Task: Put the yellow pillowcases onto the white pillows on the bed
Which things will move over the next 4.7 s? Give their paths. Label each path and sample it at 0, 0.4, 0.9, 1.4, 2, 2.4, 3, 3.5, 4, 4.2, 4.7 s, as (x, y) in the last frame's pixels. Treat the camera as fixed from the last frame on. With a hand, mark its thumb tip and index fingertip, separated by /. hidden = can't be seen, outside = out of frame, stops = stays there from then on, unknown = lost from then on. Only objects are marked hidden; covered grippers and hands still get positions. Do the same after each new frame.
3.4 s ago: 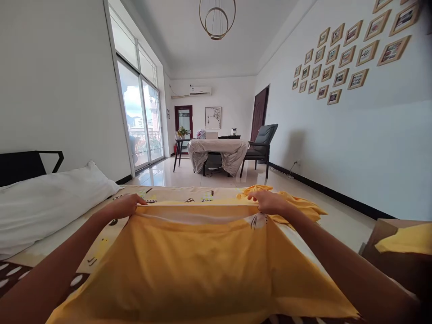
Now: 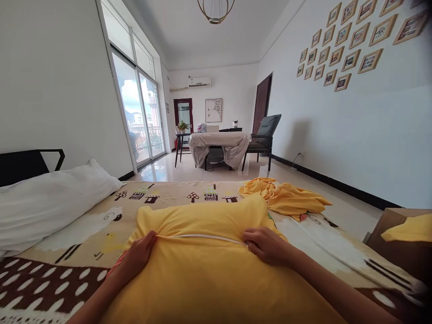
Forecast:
pillow in yellow zippered pillowcase: (203, 265) (205, 262) (199, 255) (205, 254) (198, 248) (198, 248) (200, 245) (199, 246) stops
left hand: (156, 236)/(155, 245) (156, 232)/(146, 244) (153, 219)/(146, 233) (203, 220)/(204, 222) (240, 236)/(246, 237) (243, 239)/(248, 242) (245, 233)/(253, 233) (245, 231)/(249, 238) (243, 231)/(246, 241) (243, 231)/(246, 241) (241, 229)/(245, 237)
right hand: (248, 240)/(251, 250) (246, 241)/(253, 248) (235, 226)/(236, 230) (242, 230)/(235, 230) (248, 222)/(260, 237) (249, 228)/(256, 236) (249, 231)/(256, 240) (250, 233)/(256, 241) (251, 235)/(249, 234) (251, 234)/(247, 237) (252, 230)/(251, 236)

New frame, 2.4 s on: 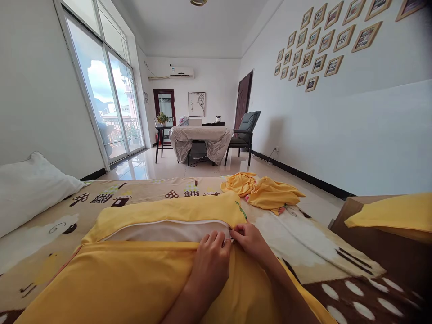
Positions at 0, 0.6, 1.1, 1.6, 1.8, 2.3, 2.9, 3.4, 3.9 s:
left hand: (223, 248)/(229, 250) (225, 242)/(234, 240) (225, 238)/(230, 246) (223, 238)/(227, 249) (223, 237)/(227, 249) (221, 236)/(226, 244) (218, 249)/(228, 252) (219, 246)/(230, 247) (217, 254)/(219, 262)
right hand: (230, 232)/(237, 241) (229, 239)/(238, 249) (231, 241)/(237, 250) (231, 242)/(230, 241) (232, 241)/(228, 245) (233, 235)/(232, 242) (242, 231)/(241, 233) (238, 239)/(232, 242) (233, 253)/(232, 253)

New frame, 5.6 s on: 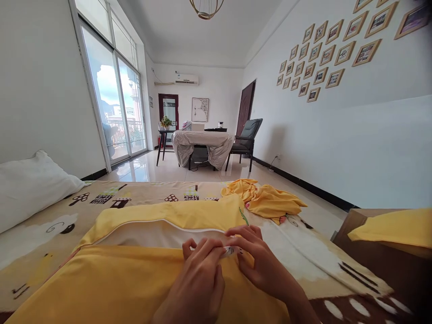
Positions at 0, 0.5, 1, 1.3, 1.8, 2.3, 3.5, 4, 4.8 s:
left hand: (215, 266)/(234, 255) (208, 262)/(221, 262) (213, 270)/(223, 257) (215, 272)/(224, 251) (219, 270)/(225, 255) (224, 252)/(228, 263) (227, 261)/(231, 266) (225, 259)/(230, 266) (228, 257)/(232, 269)
right hand: (235, 252)/(226, 249) (234, 230)/(235, 239) (229, 244)/(231, 252) (224, 236)/(238, 255) (230, 244)/(236, 253) (231, 240)/(238, 251) (233, 261)/(244, 272) (235, 261)/(244, 272) (238, 258)/(233, 266)

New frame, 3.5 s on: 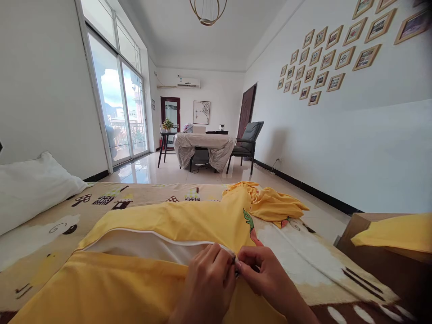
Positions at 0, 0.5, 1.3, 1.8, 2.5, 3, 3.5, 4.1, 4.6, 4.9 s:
left hand: (228, 263)/(232, 269) (227, 261)/(231, 269) (229, 260)/(233, 272) (231, 263)/(246, 267) (234, 254)/(238, 272) (236, 255)/(241, 271) (232, 257)/(238, 269) (233, 262)/(237, 264) (232, 255)/(234, 266) (228, 254)/(231, 264)
right hand: (234, 264)/(245, 275) (236, 263)/(245, 275) (239, 261)/(234, 269) (240, 251)/(238, 259) (239, 259)/(236, 265) (241, 258)/(239, 263) (240, 258)/(239, 264) (243, 258)/(242, 264) stops

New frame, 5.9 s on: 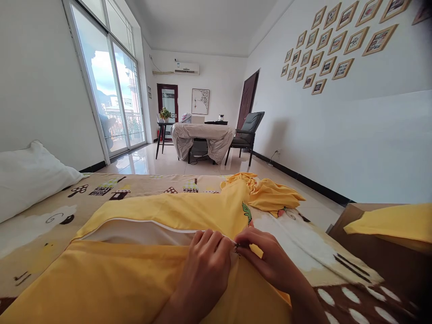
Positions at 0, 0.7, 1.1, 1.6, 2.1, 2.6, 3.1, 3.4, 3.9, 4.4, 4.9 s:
pillow in yellow zippered pillowcase: (163, 261) (164, 260) (165, 260) (165, 260) (164, 260) (163, 260) (164, 259) (163, 258) (161, 266) (170, 278) (176, 296)
left hand: (223, 248)/(230, 256) (201, 237)/(206, 248) (226, 250)/(232, 257) (229, 244)/(233, 259) (225, 247)/(230, 259) (202, 237)/(206, 249) (127, 224)/(138, 222) (151, 222)/(150, 224) (233, 253)/(237, 261) (249, 253)/(253, 258) (242, 256)/(243, 266)
right hand: (238, 245)/(238, 251) (237, 245)/(236, 249) (237, 248)/(236, 253) (235, 250)/(232, 254) (235, 249)/(231, 254) (235, 246)/(232, 251) (237, 245)/(233, 250) (236, 245)/(233, 250) (239, 249)/(234, 259) (255, 253)/(254, 261) (251, 263)/(254, 267)

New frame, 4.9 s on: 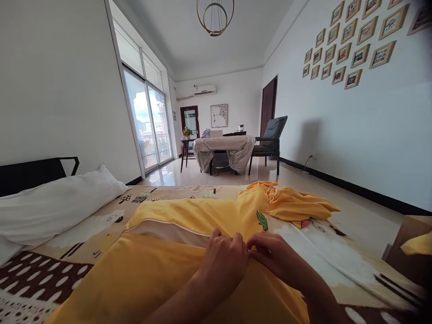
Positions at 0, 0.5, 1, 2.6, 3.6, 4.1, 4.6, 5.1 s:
left hand: (239, 245)/(240, 254) (242, 247)/(241, 259) (228, 244)/(227, 260) (84, 243)/(82, 257) (199, 275)/(210, 274) (218, 284)/(226, 278) (235, 259)/(229, 267) (222, 254)/(224, 265)
right hand: (245, 250)/(249, 255) (247, 254)/(250, 260) (247, 252)/(250, 263) (250, 258)/(252, 267) (247, 262)/(250, 270) (239, 256)/(244, 263) (237, 252)/(242, 260) (239, 252)/(241, 258)

